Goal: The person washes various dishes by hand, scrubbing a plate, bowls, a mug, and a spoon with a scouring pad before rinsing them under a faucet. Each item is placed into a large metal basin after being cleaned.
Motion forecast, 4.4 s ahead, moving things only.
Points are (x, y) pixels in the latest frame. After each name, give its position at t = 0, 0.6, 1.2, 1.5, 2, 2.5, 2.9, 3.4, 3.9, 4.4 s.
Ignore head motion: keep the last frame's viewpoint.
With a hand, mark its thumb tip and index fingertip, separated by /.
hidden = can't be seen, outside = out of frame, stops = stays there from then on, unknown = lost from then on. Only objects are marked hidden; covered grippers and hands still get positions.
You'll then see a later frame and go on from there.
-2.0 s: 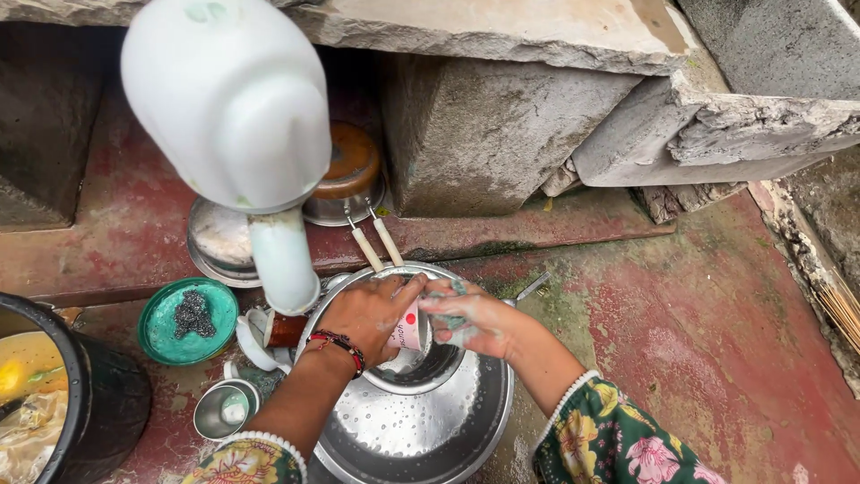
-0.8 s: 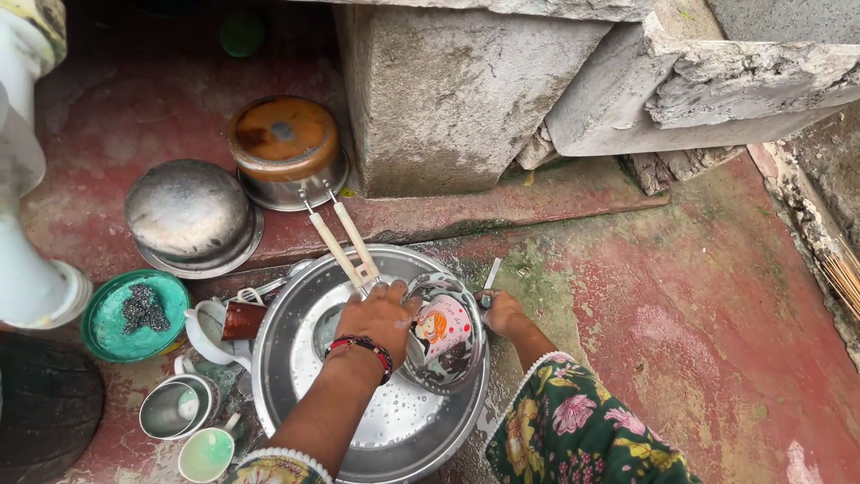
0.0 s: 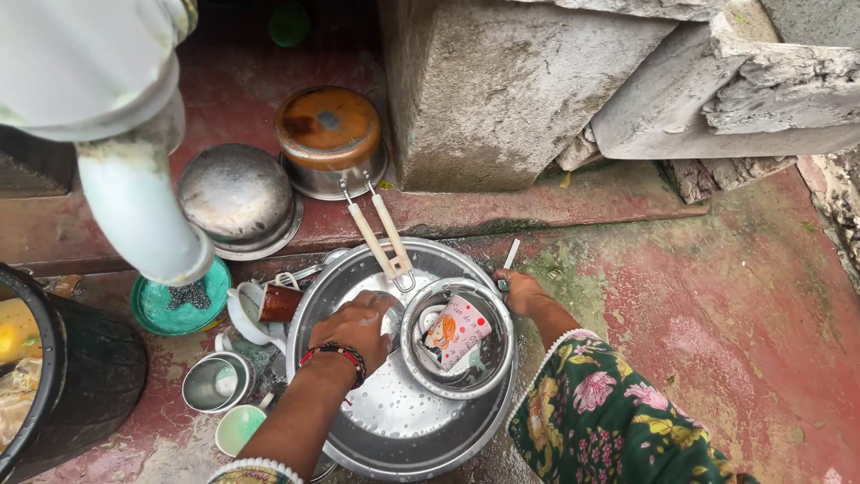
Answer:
steel spoon: (508, 262) (508, 266) (507, 261) (513, 260) (421, 248) (363, 288) (351, 283) (307, 323) (313, 311) (322, 289)
soapy green scouring pad: (501, 284) (508, 281) (514, 277) (518, 276) (415, 276) (383, 292) (354, 307) (310, 329) (331, 307) (347, 297)
small steel bowl: (377, 324) (386, 330) (387, 330) (384, 331) (352, 336) stops
left hand: (384, 341)/(391, 303) (403, 303)/(401, 290) (403, 305)/(401, 295) (404, 301)/(402, 292) (396, 264)/(417, 275) (325, 252)/(364, 258) (322, 248)/(361, 243) (293, 255)/(316, 245) (299, 240)/(331, 237) (349, 239)/(344, 222)
right hand: (497, 298)/(492, 282) (503, 288)/(518, 288) (503, 283)/(522, 286) (515, 279)/(521, 269) (437, 227)/(420, 244) (345, 309)/(345, 257) (320, 297)/(332, 248) (319, 340)/(302, 309) (326, 329)/(321, 312) (330, 305)/(332, 287)

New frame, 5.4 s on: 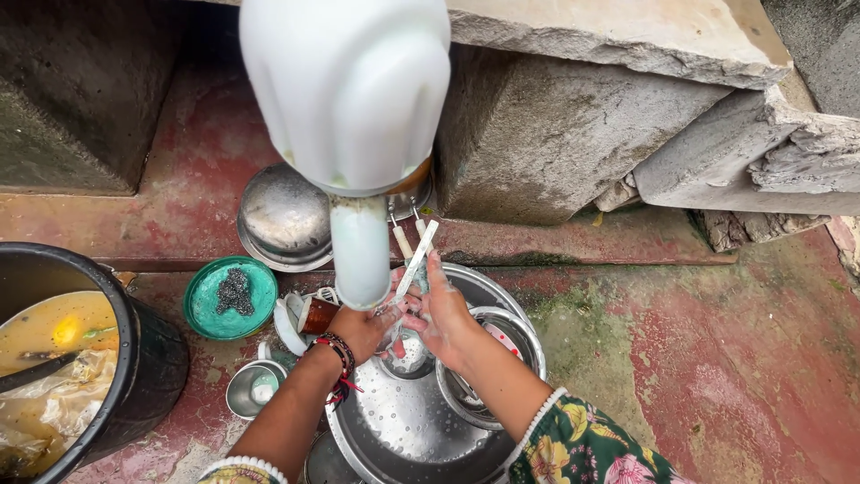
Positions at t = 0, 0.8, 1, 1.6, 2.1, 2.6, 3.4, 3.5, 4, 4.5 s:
steel spoon: (413, 269) (425, 283) (401, 308) (405, 327) (451, 324) (427, 324) (422, 343) stops
copper-bottomed saucepan with cream handle: (407, 191) (407, 191) (407, 191) (407, 191) (407, 191) (407, 191) (402, 175) (406, 177) (397, 211) (406, 246)
soapy green scouring pad: (422, 278) (417, 292) (413, 298) (425, 314) (448, 323) (514, 294) (418, 288) (418, 294) (423, 336) (434, 265)
left hand: (404, 309)/(405, 283) (392, 309)/(403, 304) (393, 313)/(393, 309) (401, 316)/(401, 319) (431, 314)/(426, 320) (369, 338)/(367, 327) (363, 335)/(368, 340) (366, 334)/(370, 336) (403, 291)/(383, 289) (365, 347)/(365, 315)
right hand: (433, 254)/(397, 276) (412, 289)/(405, 260) (398, 295)/(399, 275) (412, 297)/(418, 315) (442, 310)/(445, 318) (507, 277)/(509, 299) (397, 297)/(430, 259) (399, 290)/(419, 279) (398, 351)/(401, 331) (430, 266)/(427, 248)

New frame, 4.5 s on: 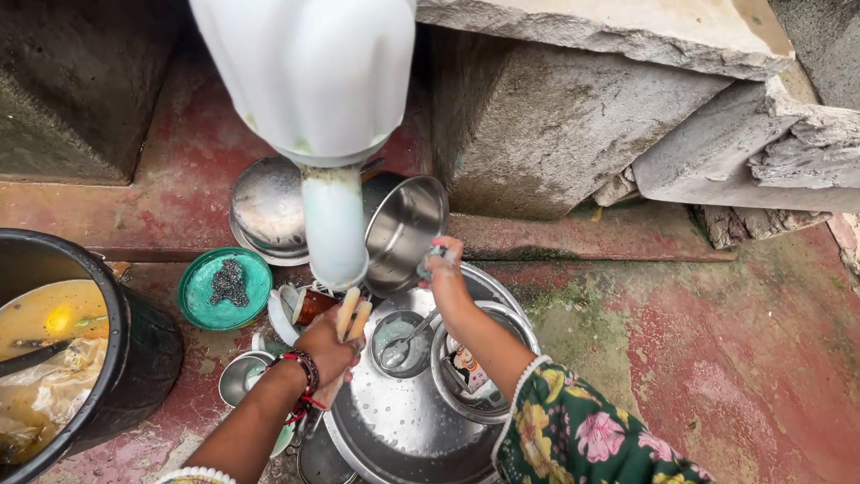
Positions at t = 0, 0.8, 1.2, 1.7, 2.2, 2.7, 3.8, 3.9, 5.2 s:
copper-bottomed saucepan with cream handle: (400, 235) (412, 281) (411, 286) (420, 291) (389, 310) (383, 321) (386, 324) (384, 320) (380, 315)
soapy green scouring pad: (434, 259) (426, 288) (433, 300) (423, 307) (415, 314) (407, 320) hidden hidden (344, 309)
left hand: (363, 340)/(364, 308) (360, 359)/(347, 354) (354, 363)/(341, 353) (340, 324)/(357, 295) (366, 295)/(351, 269) (353, 299)/(344, 273) (367, 299)/(355, 273) (368, 295)/(355, 272) (290, 256)/(305, 265)
right hand: (430, 260)/(427, 242) (422, 329)/(395, 284) (390, 346)/(398, 296) (375, 344)/(382, 316) (362, 385)/(352, 354) (404, 369)/(382, 336) (392, 350)/(395, 326) (407, 327)/(402, 299) (357, 330)/(347, 306)

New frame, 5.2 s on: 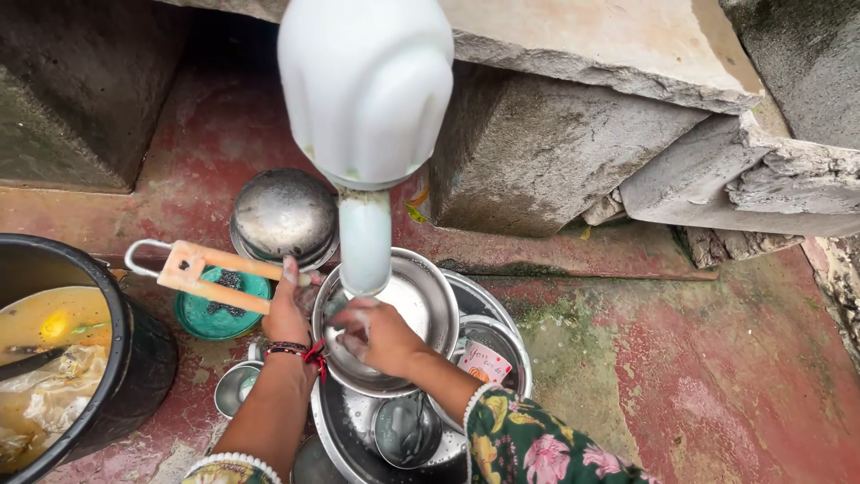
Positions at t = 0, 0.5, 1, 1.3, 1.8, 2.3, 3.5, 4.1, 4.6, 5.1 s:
copper-bottomed saucepan with cream handle: (386, 321) (401, 315) (407, 303) (403, 300) (429, 295) (425, 299) (432, 315) (404, 332) (395, 356) (400, 333)
soapy green scouring pad: (341, 315) (351, 318) (373, 336) (392, 300) (418, 251) (416, 255) (378, 308) (392, 292) (407, 277) (449, 258)
left hand: (289, 261)/(302, 270) (293, 254)/(319, 267) (288, 257)/(318, 266) (282, 257)/(312, 267) (305, 261)/(337, 268) (297, 247)/(324, 260) (306, 251)/(337, 270) (299, 241)/(335, 275) (386, 254)/(368, 266) (409, 309)/(361, 285)
right hand: (354, 336)/(344, 312) (349, 347)/(342, 312) (384, 340)/(380, 321) (393, 299)/(395, 278) (410, 253)/(407, 253) (396, 266)/(409, 255) (379, 280)/(368, 299) (370, 336)/(370, 327) (405, 289)/(413, 280) (471, 229)/(459, 264)

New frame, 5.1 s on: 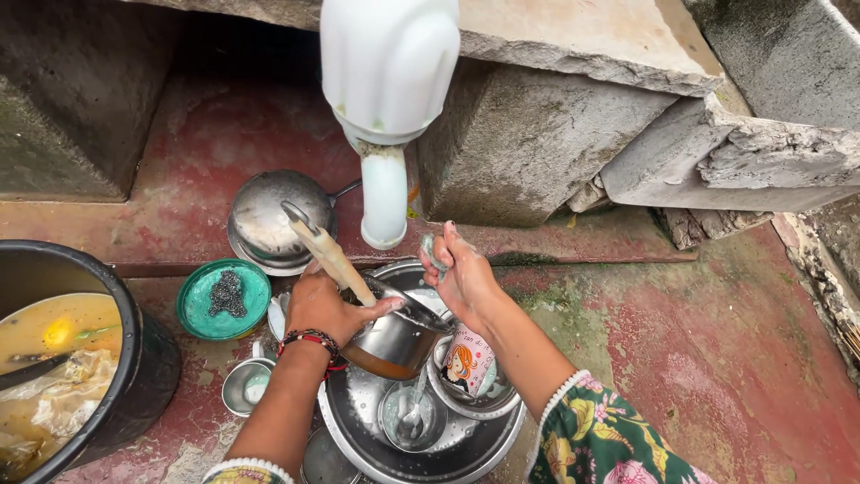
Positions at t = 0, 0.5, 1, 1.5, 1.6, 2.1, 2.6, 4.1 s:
copper-bottomed saucepan with cream handle: (390, 329) (386, 333) (386, 293) (388, 338) (390, 323) (351, 256) (333, 257) (358, 337)
soapy green scouring pad: (433, 254) (433, 271) (399, 264) (363, 273) (373, 271) (411, 283) (404, 294) hidden
left hand: (397, 305)/(349, 286) (380, 282)/(354, 290) (334, 251)/(351, 279) (341, 270)/(347, 303) (332, 269)/(342, 293) (274, 262)/(312, 263) (284, 266)/(316, 254) (336, 263)/(345, 296)
right hand: (451, 225)/(442, 259) (446, 227)/(436, 259) (361, 316)/(356, 275) (369, 283)/(372, 268) (354, 306)/(348, 262) (395, 286)/(419, 250) (357, 292)/(410, 255) (339, 304)/(339, 276)

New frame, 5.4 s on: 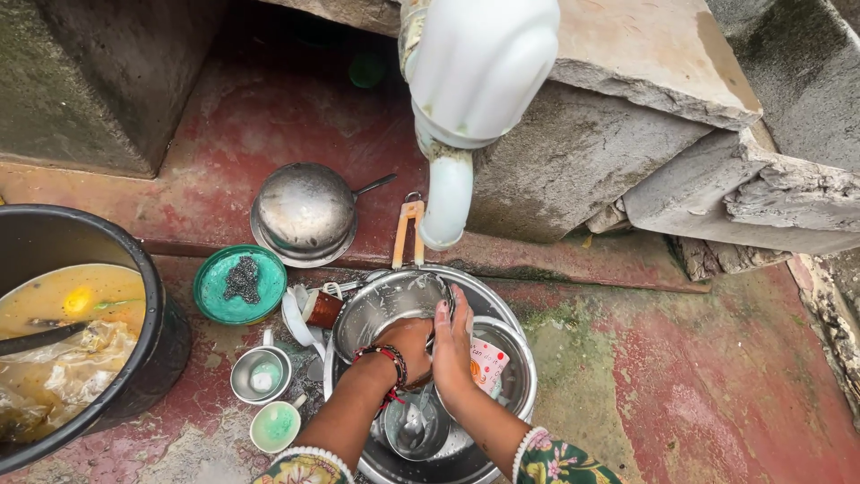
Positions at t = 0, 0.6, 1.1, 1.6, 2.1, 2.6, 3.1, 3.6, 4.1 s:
soapy green scouring pad: hidden (464, 266) (365, 273) (275, 283) (199, 268) (211, 249) (261, 245) (255, 301) (212, 287)
steel wool scrubber: (242, 280) (242, 280) (242, 280) (242, 280) (238, 272) (234, 264) (287, 269) (272, 265) (267, 263)
left hand: (431, 350)/(435, 334) (426, 376)/(423, 353) (372, 286)/(386, 292) (282, 291)/(273, 290) (255, 282)/(236, 243) (236, 265)/(213, 253) (276, 259)/(276, 238) (277, 312)/(263, 272) (228, 288)/(206, 278)
right hand: (444, 303)/(452, 285) (470, 251)/(456, 273) (375, 279)/(373, 262) (300, 280)/(298, 275) (271, 307)/(275, 298) (287, 310)/(282, 301) (289, 292)/(312, 264) (278, 280)/(288, 258) (269, 273)/(292, 244)

